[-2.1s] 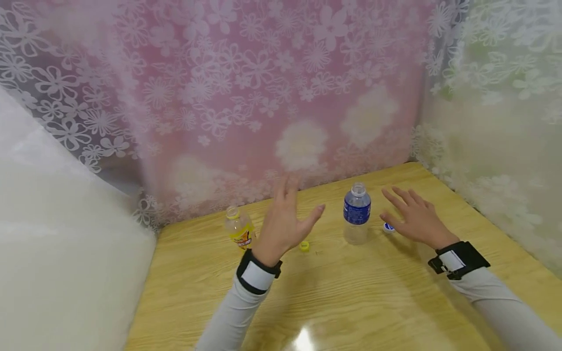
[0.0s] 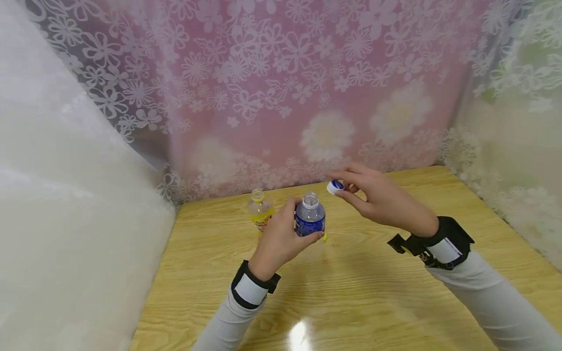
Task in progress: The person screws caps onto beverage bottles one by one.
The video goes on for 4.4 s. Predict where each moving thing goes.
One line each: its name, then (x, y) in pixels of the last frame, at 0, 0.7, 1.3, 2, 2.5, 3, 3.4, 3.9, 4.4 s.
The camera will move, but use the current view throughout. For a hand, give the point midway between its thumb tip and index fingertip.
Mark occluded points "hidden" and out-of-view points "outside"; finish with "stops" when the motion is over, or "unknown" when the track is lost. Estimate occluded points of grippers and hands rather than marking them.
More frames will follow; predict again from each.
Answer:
white and blue bottle cap: (335, 186) (310, 199) (304, 197) (309, 193) (314, 196) (318, 199) stops
right hand: (335, 186) (308, 202) (304, 201) (309, 197) (309, 204) (317, 206) (317, 202) (319, 205) (318, 206)

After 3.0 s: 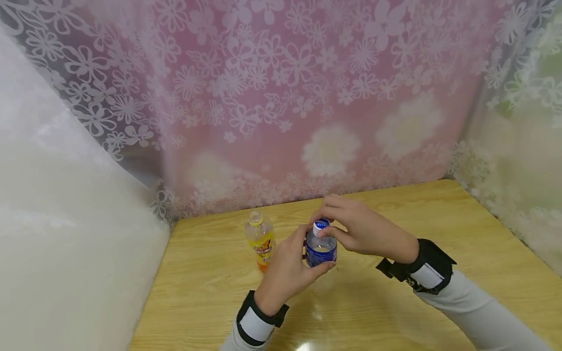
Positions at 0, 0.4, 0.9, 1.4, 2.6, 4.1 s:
clear bottle with blue label: (321, 253) (319, 253) (322, 254) (323, 257) (193, 219) (209, 211)
white and blue bottle cap: (321, 226) (318, 227) (322, 226) (323, 230) (180, 199) (196, 188)
left hand: (330, 244) (329, 243) (331, 246) (332, 245) (197, 210) (269, 228)
right hand: (320, 231) (320, 227) (322, 229) (322, 232) (343, 223) (347, 227)

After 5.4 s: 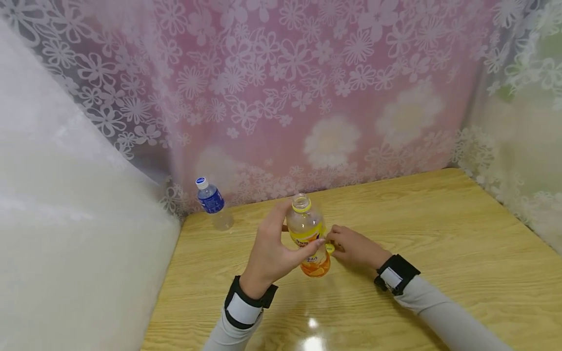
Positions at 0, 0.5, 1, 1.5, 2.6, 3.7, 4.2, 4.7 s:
bottle with yellow and orange label: (308, 238) (315, 237) (325, 241) (322, 241) (318, 245) (317, 246) (322, 249) (321, 250)
yellow bottle cap: (330, 248) (341, 206) (329, 194) (322, 204) (320, 207) (318, 208) (324, 209) (323, 211)
left hand: (317, 220) (323, 221) (335, 224) (334, 224) (333, 228) (332, 229) stops
right hand: (332, 248) (344, 212) (335, 199) (327, 210) (326, 213) (323, 207) (325, 211) (329, 214)

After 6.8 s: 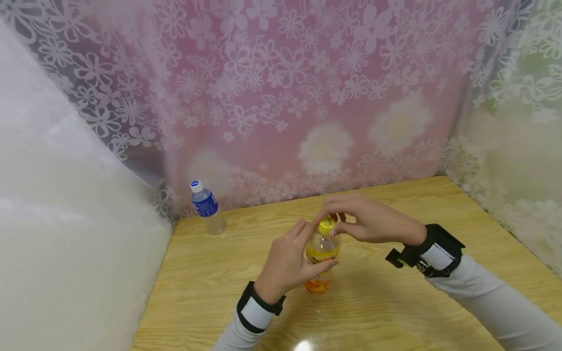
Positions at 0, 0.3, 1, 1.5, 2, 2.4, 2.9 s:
bottle with yellow and orange label: (321, 257) (323, 255) (319, 250) (320, 247) (317, 244) (269, 212) (239, 202)
yellow bottle cap: (328, 226) (326, 223) (321, 216) (321, 215) (322, 213) (259, 188) (228, 178)
left hand: (334, 242) (334, 241) (331, 236) (330, 230) (327, 228) (271, 198) (239, 187)
right hand: (326, 231) (324, 230) (320, 219) (318, 218) (320, 216) (332, 211) (346, 226)

